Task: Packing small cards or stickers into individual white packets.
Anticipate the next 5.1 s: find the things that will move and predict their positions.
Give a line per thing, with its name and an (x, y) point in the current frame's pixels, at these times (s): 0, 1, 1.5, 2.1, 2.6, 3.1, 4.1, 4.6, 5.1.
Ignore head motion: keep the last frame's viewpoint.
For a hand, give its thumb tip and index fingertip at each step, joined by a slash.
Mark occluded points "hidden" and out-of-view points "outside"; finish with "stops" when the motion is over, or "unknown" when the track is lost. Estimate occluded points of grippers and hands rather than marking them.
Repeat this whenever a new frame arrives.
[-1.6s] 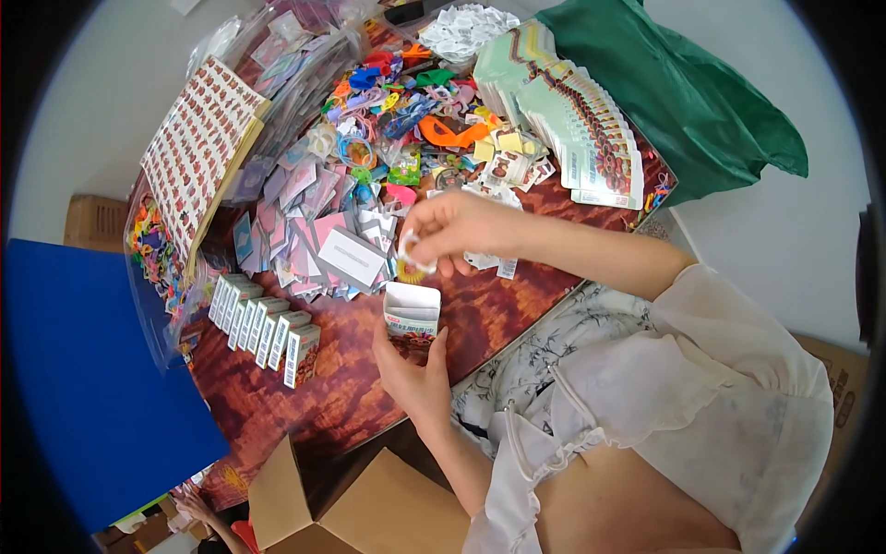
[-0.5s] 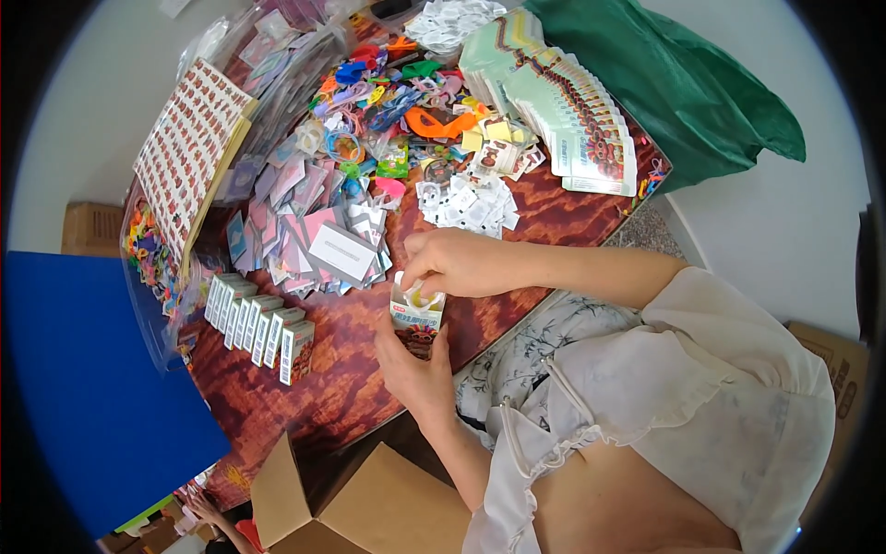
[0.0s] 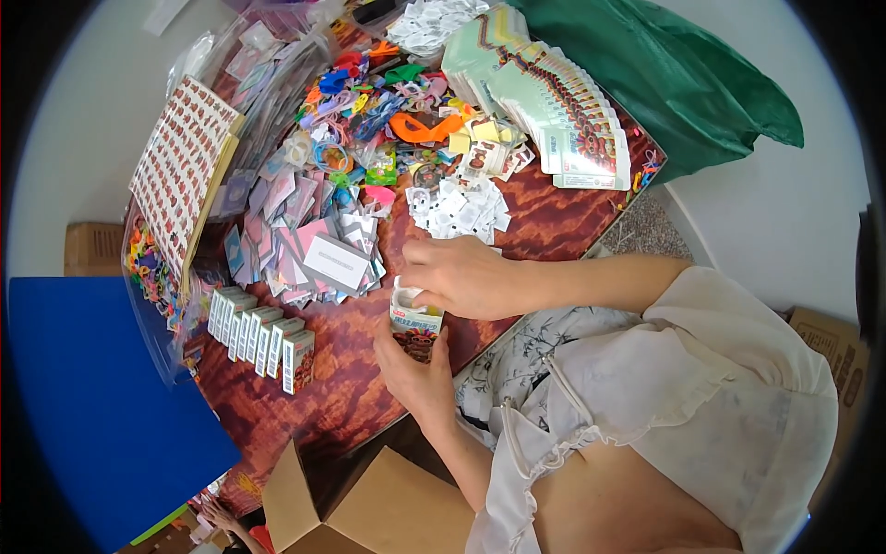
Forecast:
small printed carton: (417, 324) (396, 324) (397, 323) (397, 325) (396, 325) (395, 328) (393, 336) (410, 314) (431, 315)
left hand: (442, 333)/(389, 315) (428, 332)/(374, 321) (429, 336)/(374, 320) (427, 340)/(374, 322) (426, 338)/(375, 323) (427, 342)/(373, 327) (432, 330)/(378, 333) (431, 327)/(361, 316) (439, 334)/(404, 312)
right hand: (422, 304)/(413, 289) (463, 191)/(464, 189) (476, 156)/(494, 150) (490, 139)/(491, 138) (459, 211)/(452, 201) (469, 212)/(464, 208) (393, 334)/(376, 328) (399, 284)/(384, 274) (425, 291)/(420, 286)

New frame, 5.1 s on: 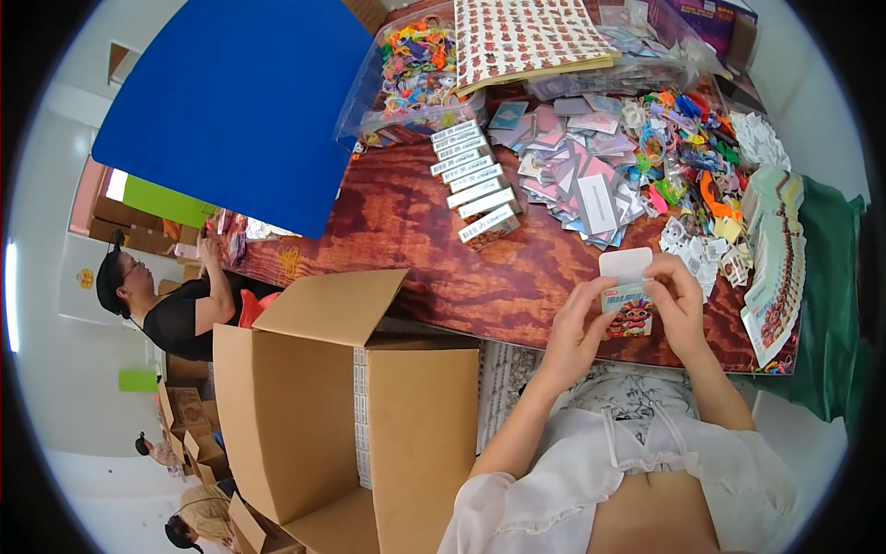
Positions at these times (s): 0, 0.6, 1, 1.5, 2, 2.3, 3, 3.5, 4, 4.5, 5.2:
small printed carton: (629, 301) (595, 291) (609, 298) (627, 334) (631, 317) (620, 323) (613, 329) (612, 331) (616, 331) (509, 257) (497, 229)
left hand: (612, 317)/(612, 280) (576, 314)/(567, 287) (580, 324)/(576, 295) (596, 340)/(598, 324) (593, 330)/(590, 296) (596, 329)/(587, 287) (589, 333)/(582, 285) (590, 332)/(592, 284) (593, 333)/(595, 289) (491, 268)/(485, 249) (518, 258)/(473, 223)
right hand: (647, 282)/(648, 276) (615, 305)/(623, 294) (625, 303)/(635, 283) (641, 353)/(659, 335) (639, 311)/(648, 305) (629, 301)/(628, 294) (624, 310)/(629, 310) (623, 311)/(624, 308) (628, 307)/(630, 300) (581, 273)/(582, 257) (757, 340)/(778, 304)

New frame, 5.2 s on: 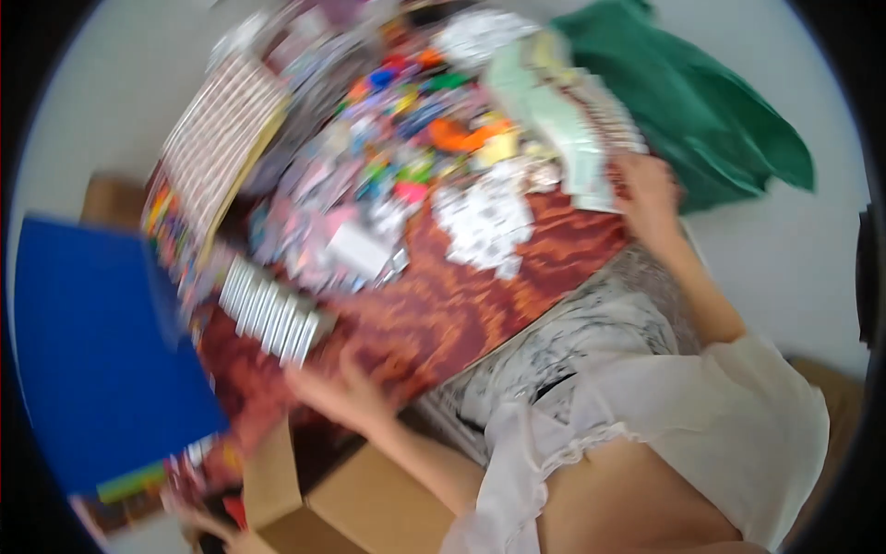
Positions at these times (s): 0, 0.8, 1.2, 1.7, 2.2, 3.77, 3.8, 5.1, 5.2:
small printed carton: (609, 183) (541, 257) (484, 313) (494, 311) (489, 316) (434, 314) (423, 316) (398, 349) (406, 344)
white card with gray border: (359, 249) (359, 249) (359, 249) (359, 249) (359, 249) (359, 249) (359, 249) (414, 321) (419, 324)
left hand: (345, 347)/(289, 355) (568, 352)/(539, 284) (537, 333)/(519, 295) (495, 320)/(494, 295) (485, 328)/(454, 296) (445, 352)/(393, 319) (443, 351)/(384, 319) (418, 361)/(368, 348) (419, 359)/(373, 340)
right hand: (623, 201)/(616, 156) (534, 348)/(520, 339) (516, 304)/(505, 292) (510, 267)/(495, 232) (496, 281)/(498, 277) (453, 281)/(448, 278) (444, 272)/(439, 269) (418, 308)/(420, 293) (421, 310)/(419, 297)

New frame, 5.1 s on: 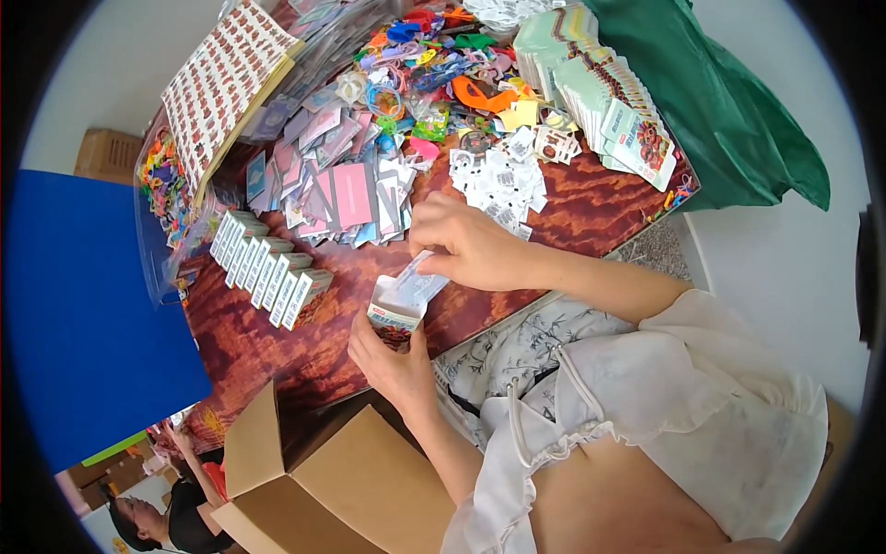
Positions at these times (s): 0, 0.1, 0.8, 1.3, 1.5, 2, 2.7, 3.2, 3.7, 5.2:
small printed carton: (396, 313) (404, 308) (414, 302) (398, 301) (398, 300) (404, 303) (407, 296) (399, 323) (391, 305) (406, 296)
left hand: (414, 327)/(363, 309) (416, 325)/(369, 301) (431, 317)/(387, 293) (424, 315)/(374, 298) (425, 312)/(375, 297) (426, 319)/(378, 299) (436, 310)/(386, 285) (430, 324)/(369, 299) (428, 317)/(371, 294) (435, 308)/(383, 283)
right hand: (422, 269)/(426, 254) (424, 273)/(424, 258) (443, 247)/(442, 242) (543, 186)/(544, 183) (576, 179)/(587, 170) (588, 179)/(596, 174) (468, 195)/(472, 192) (382, 197)/(387, 198) (461, 154)/(466, 151) (492, 139)/(488, 130)

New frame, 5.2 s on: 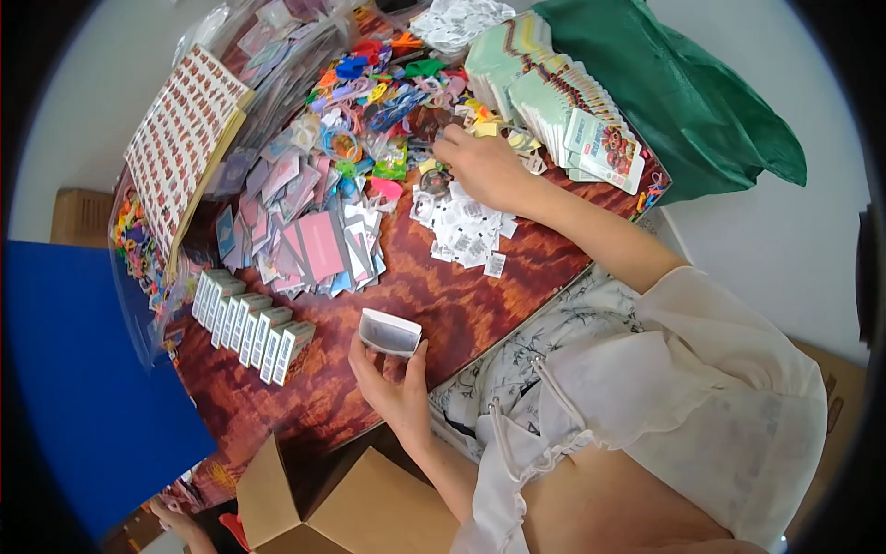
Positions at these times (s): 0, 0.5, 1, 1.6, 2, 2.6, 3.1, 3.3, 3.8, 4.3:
small printed carton: (389, 338) (399, 336) (402, 348) (404, 347) (403, 337) (414, 339) (405, 332) (383, 342) (379, 343) (375, 345)
orange plastic toy: hidden hidden (378, 331) (402, 337) (419, 341) (406, 324) (408, 336) (388, 346) (384, 346) (380, 350)
left hand: (420, 346)/(364, 329) (433, 336)/(377, 319) (439, 340)/(383, 326) (428, 342)/(377, 324) (437, 341)/(380, 324) (443, 341)/(390, 316) (435, 342)/(375, 321) (415, 351)/(360, 335) (414, 350)/(358, 336) (410, 349)/(356, 341)
right hand: (454, 167)/(448, 158) (404, 322)/(398, 309) (375, 331)/(368, 315) (415, 332)/(400, 320) (427, 334)/(420, 323) (409, 319)/(412, 312) (452, 298)/(448, 297) (514, 169)/(519, 163) (518, 160)/(527, 155) (491, 171)/(484, 160)

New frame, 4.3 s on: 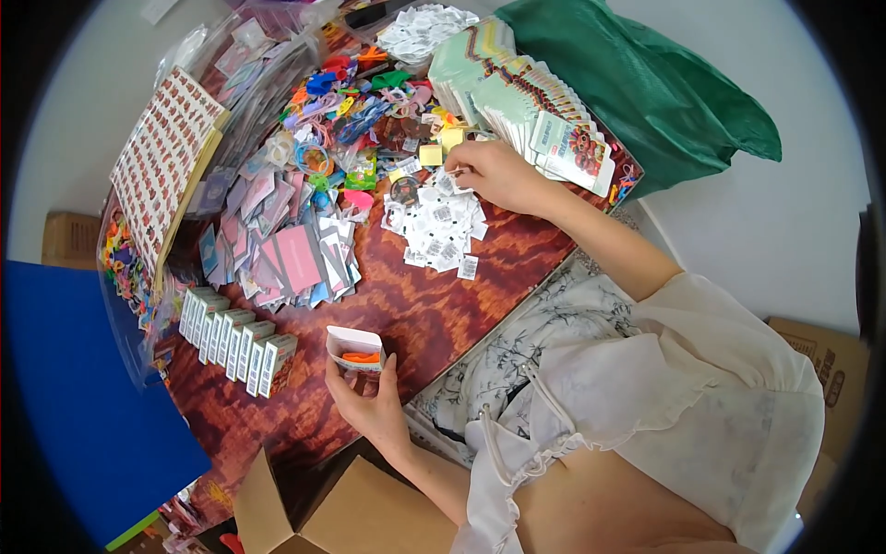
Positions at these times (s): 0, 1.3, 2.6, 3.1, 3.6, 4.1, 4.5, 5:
small printed carton: (356, 353) (359, 351) (398, 320) (418, 321) (427, 323) (428, 329) (287, 370) (283, 372)
left hand: (390, 356)/(337, 350) (394, 357)/(338, 348) (410, 339)/(358, 321) (417, 338)/(371, 319) (425, 341)/(373, 316) (421, 343)/(391, 314) (288, 387)/(266, 382) (288, 375)/(252, 392)
right hand: (461, 176)/(453, 166) (447, 169)/(449, 164) (399, 306)/(388, 288) (409, 309)/(405, 298) (416, 306)/(415, 301) (421, 315)/(409, 311) (468, 255)/(460, 246) (571, 169)/(580, 135)

